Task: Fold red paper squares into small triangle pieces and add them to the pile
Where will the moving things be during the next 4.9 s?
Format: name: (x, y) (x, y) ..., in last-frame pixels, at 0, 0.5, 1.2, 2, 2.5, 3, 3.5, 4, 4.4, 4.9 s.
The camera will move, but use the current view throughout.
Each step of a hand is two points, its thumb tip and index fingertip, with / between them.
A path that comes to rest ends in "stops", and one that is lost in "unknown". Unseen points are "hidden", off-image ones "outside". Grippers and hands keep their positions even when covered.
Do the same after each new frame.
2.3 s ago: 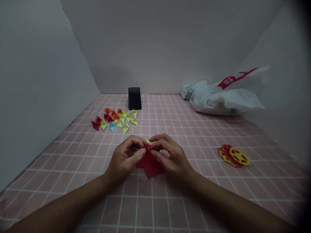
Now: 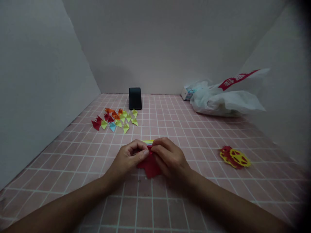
left hand: (150, 151)/(147, 154) (152, 153)/(149, 150) (150, 150)/(147, 148) (149, 152)/(145, 149) (150, 154)/(145, 148) (151, 153)/(147, 150) (148, 154)/(148, 152) (148, 154)/(148, 153) (147, 153)/(148, 152) (144, 154)/(148, 150)

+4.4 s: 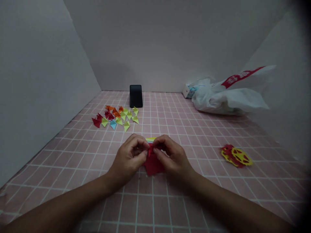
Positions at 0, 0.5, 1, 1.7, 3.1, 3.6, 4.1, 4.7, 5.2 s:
left hand: (148, 150)/(149, 150) (145, 152)/(149, 147) (145, 152)/(149, 151) (145, 153)/(153, 154) (150, 145)/(147, 149) (149, 143)/(146, 149) (150, 144)/(146, 152) (153, 149)/(150, 146) (153, 152)/(153, 147)

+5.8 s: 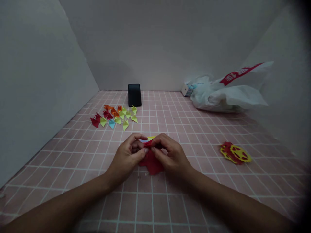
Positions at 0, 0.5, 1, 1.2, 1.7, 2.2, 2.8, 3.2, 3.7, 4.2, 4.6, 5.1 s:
red folded origami piece: (148, 144) (147, 144) (126, 128) (121, 128) (119, 130) (116, 130) (117, 130) (116, 132) stops
left hand: (150, 149)/(147, 140) (149, 150)/(148, 143) (127, 130)/(126, 129) (120, 130)/(121, 130) (116, 130)/(120, 131) (118, 131)/(117, 131) (117, 132)/(117, 129) (115, 129)/(115, 132) (115, 128)/(114, 133) (117, 127)/(114, 131) stops
right hand: (154, 148)/(151, 150) (153, 146)/(148, 149) (156, 144)/(153, 146) (155, 144)/(152, 146) (156, 142)/(153, 144) (143, 141)/(141, 146) (122, 130)/(120, 132) stops

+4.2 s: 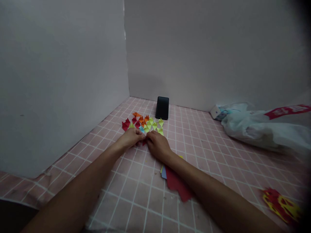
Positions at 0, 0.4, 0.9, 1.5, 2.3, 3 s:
left hand: (145, 136)/(143, 140) (145, 136)/(142, 140) (146, 135)/(143, 140) (145, 131)/(142, 134) (159, 111)/(155, 105) (169, 105)/(160, 95)
right hand: (149, 139)/(146, 142) (149, 139)/(147, 142) (149, 139)/(147, 142) (148, 139)/(146, 142) (195, 183)/(192, 191) (198, 180)/(188, 179)

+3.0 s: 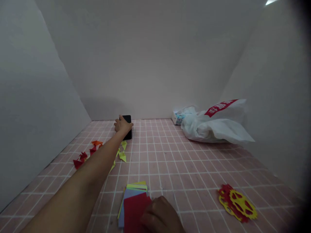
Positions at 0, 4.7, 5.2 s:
left hand: (132, 124)/(121, 116) (116, 121)/(115, 120) (131, 185)/(134, 178)
right hand: (145, 225)/(142, 221) (139, 232)/(151, 232) (143, 230)/(149, 231)

